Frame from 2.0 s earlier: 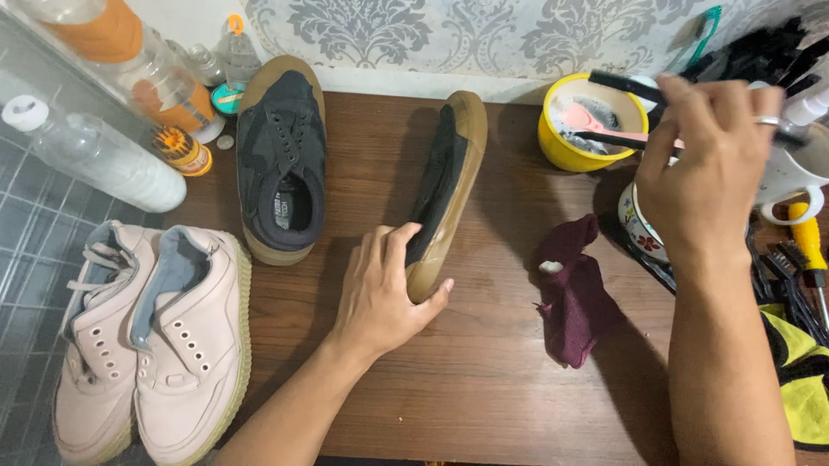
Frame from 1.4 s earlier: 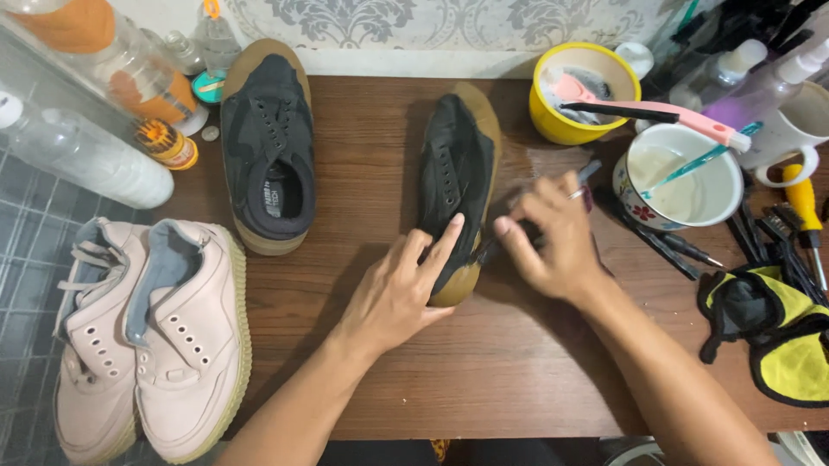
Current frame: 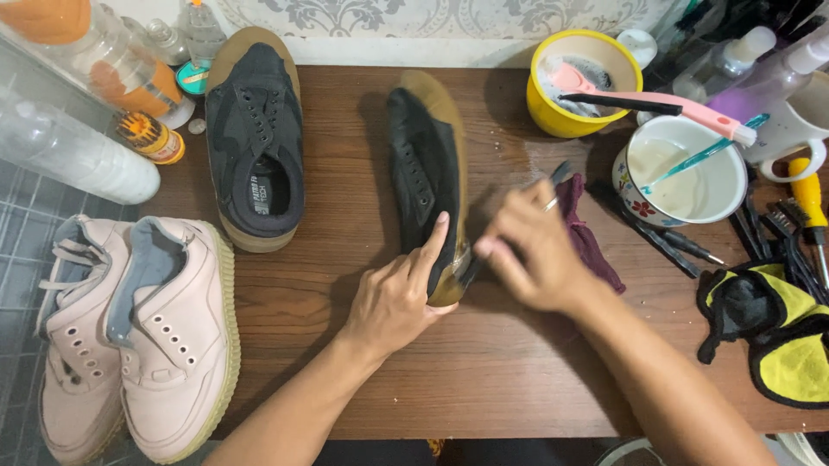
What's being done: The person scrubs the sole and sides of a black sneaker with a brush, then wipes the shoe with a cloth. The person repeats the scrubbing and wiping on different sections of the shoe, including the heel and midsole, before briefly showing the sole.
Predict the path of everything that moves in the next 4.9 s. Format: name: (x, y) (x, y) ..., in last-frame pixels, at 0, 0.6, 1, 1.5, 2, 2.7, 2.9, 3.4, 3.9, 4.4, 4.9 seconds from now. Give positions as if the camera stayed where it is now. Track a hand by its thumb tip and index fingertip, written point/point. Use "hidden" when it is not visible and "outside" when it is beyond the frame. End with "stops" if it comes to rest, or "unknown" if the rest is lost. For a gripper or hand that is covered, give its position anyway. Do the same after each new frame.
small black scrubbing brush: (512, 225) (516, 222) (524, 208) (535, 201) (521, 210) (508, 236) (527, 211) (528, 209) (523, 220) (513, 231) (511, 244)
right hand: (479, 248)/(489, 252) (475, 251)/(490, 250) (482, 235)/(501, 235) (490, 228)/(506, 224) (488, 229)/(499, 227) (471, 269)/(483, 265) (487, 238)/(500, 235) (490, 235)/(501, 233) (477, 251)/(500, 249) (471, 262)/(486, 257) (469, 277)/(482, 269)

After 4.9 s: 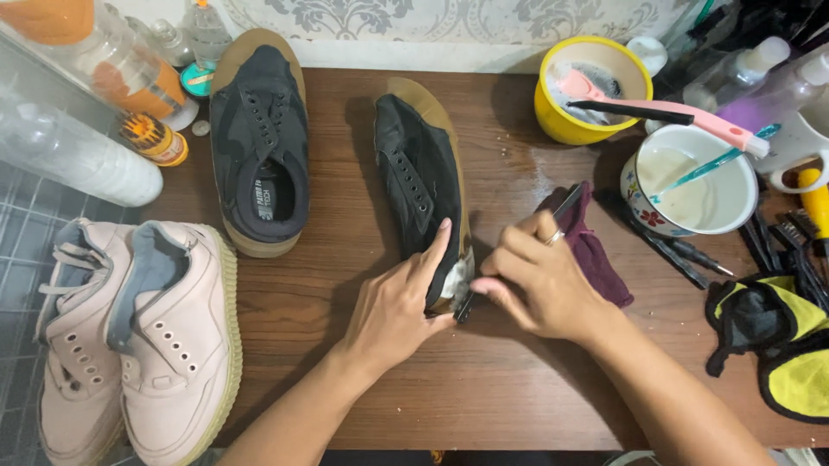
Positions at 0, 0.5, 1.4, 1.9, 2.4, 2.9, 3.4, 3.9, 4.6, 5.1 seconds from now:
small black scrubbing brush: (518, 254) (518, 229) (515, 231) (503, 250) (517, 233) (530, 209) (517, 230) (508, 240) (526, 219) (525, 212)
right hand: (474, 287)/(488, 279) (481, 251)/(492, 253) (473, 259)/(489, 263) (466, 281)/(475, 278) (480, 257)/(489, 261) (494, 232)/(502, 235) (476, 261)/(489, 262) (467, 274)/(485, 275) (492, 239)/(499, 247) (493, 225)/(501, 238)

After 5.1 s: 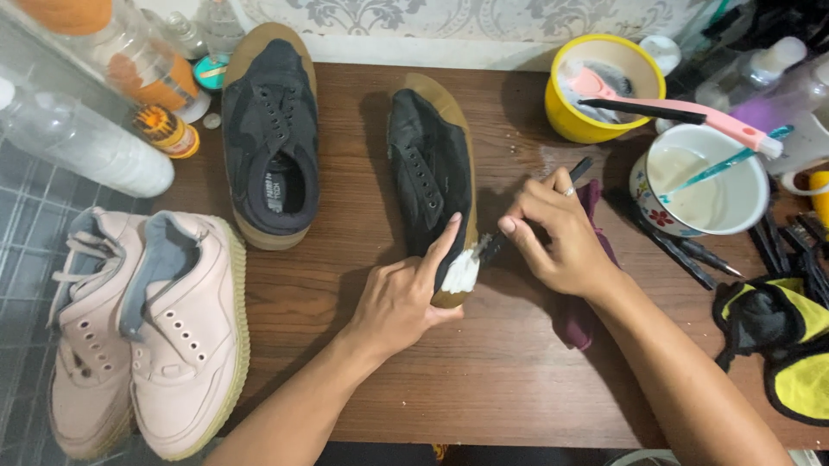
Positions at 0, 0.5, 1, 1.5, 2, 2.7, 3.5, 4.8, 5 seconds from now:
black sneaker with gum sole: (434, 189) (423, 178) (424, 171) (418, 173) (419, 173) (416, 172) (419, 176) (435, 177) (436, 190)
small black scrubbing brush: (534, 208) (627, 194) (614, 273) (507, 286) (496, 307) (505, 300) (624, 252) (684, 135) (569, 228)
maroon cloth: (586, 264) (586, 264) (565, 253) (463, 249) (467, 266) (465, 268) (595, 245) (611, 233) (611, 233)
left hand: (463, 313)/(458, 221) (455, 295)/(442, 206) (464, 281)/(439, 199) (452, 288)/(442, 198) (440, 295)/(440, 208) (446, 292)/(415, 223) (435, 255)/(414, 233) (448, 271)/(419, 271) (460, 271)/(435, 275)
right hand: (501, 221)/(509, 235) (559, 244)/(599, 193) (585, 255)/(585, 242) (467, 261)/(455, 215) (472, 283)/(438, 269) (468, 258)/(444, 248) (601, 247)/(577, 213) (631, 137)/(611, 124) (523, 233)/(532, 235)

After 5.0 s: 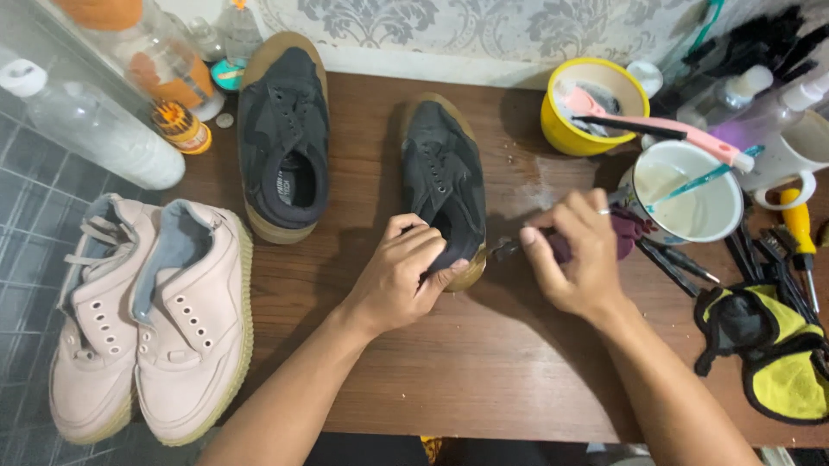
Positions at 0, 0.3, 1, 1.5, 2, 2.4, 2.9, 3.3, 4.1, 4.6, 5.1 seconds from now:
small black scrubbing brush: (566, 229) (537, 247) (554, 239) (550, 242) (552, 248) (552, 244) (555, 236) (536, 256) (551, 238) (563, 228) (541, 241)
left hand: (464, 267)/(439, 271) (473, 261)/(454, 271) (464, 271)/(462, 277) (447, 250)/(455, 264) (456, 264)/(464, 274) (454, 291)/(451, 283) (456, 292)/(460, 268) (458, 291)/(463, 268) (460, 288)/(451, 280) (466, 283)/(452, 270) (456, 287)/(446, 278)
right hand: (524, 233)/(531, 235) (495, 273)/(505, 272) (512, 264)/(522, 259) (507, 267)/(515, 259) (510, 273)/(519, 270) (509, 271)/(517, 266) (514, 259)/(522, 253) (494, 284)/(509, 283) (510, 264)/(519, 259) (518, 250)/(536, 252) (503, 264)/(511, 268)

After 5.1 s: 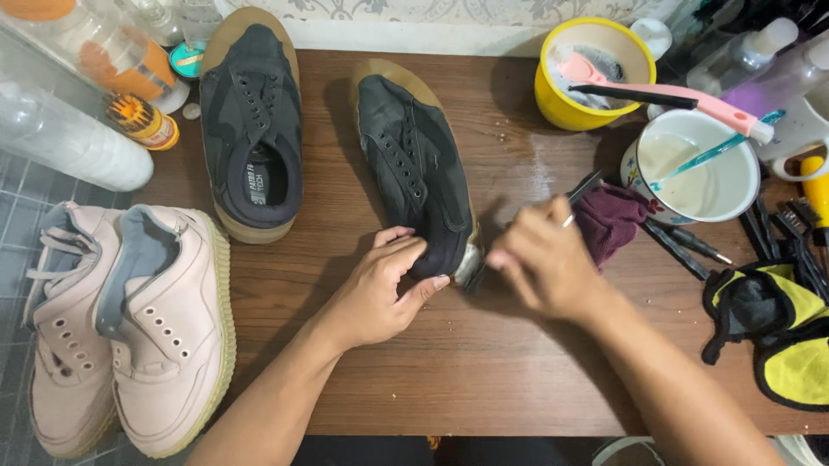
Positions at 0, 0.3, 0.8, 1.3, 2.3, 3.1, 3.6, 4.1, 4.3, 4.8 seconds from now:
black sneaker with gum sole: (417, 168) (413, 172) (413, 170) (418, 175) (423, 185) (410, 186) (390, 183) stops
small black scrubbing brush: (532, 230) (537, 222) (534, 242) (549, 236) (520, 232) (535, 238) (528, 239) (517, 247) (536, 229) (548, 220)
left hand: (442, 283)/(431, 273) (446, 293)/(428, 282) (434, 262)/(427, 263) (431, 265)/(427, 268) (430, 270)/(425, 280) (463, 272)/(449, 278) (460, 262)/(453, 269) (456, 260)/(453, 269) stops
right hand: (491, 257)/(502, 260) (499, 245)/(504, 247) (488, 271)/(499, 266) (499, 272)/(516, 268) (505, 246)/(503, 261) (494, 268)/(513, 272) (489, 265)/(501, 268) (476, 276)/(486, 272) (491, 254)/(503, 254) (501, 246)/(514, 248)

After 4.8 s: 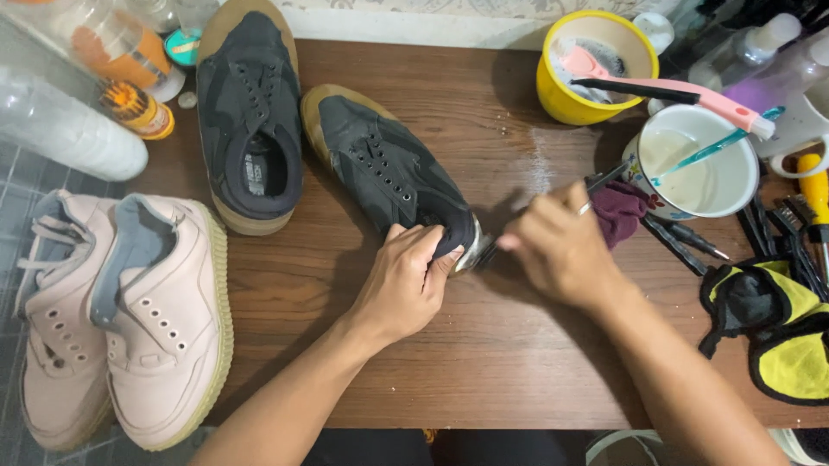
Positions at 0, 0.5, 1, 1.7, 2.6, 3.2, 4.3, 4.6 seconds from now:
black sneaker with gum sole: (392, 175) (387, 175) (387, 175) (387, 177) (420, 200) stops
small black scrubbing brush: (551, 214) (545, 228) (538, 235) (540, 228) (542, 204) (522, 226) (529, 249) (548, 235)
left hand: (453, 250)/(450, 258) (430, 239)/(432, 243) (415, 242)/(424, 242) (413, 244)/(429, 241) (442, 275)/(438, 290) (454, 281)/(440, 295) (457, 272)/(454, 285) (453, 268)/(450, 282)
right hand: (503, 239)/(516, 241) (497, 250)/(516, 256) (486, 268)/(506, 266) (494, 260)/(505, 261) (507, 233)/(519, 250) (496, 245)/(506, 257) (483, 290)/(501, 288) (496, 267)/(517, 278)

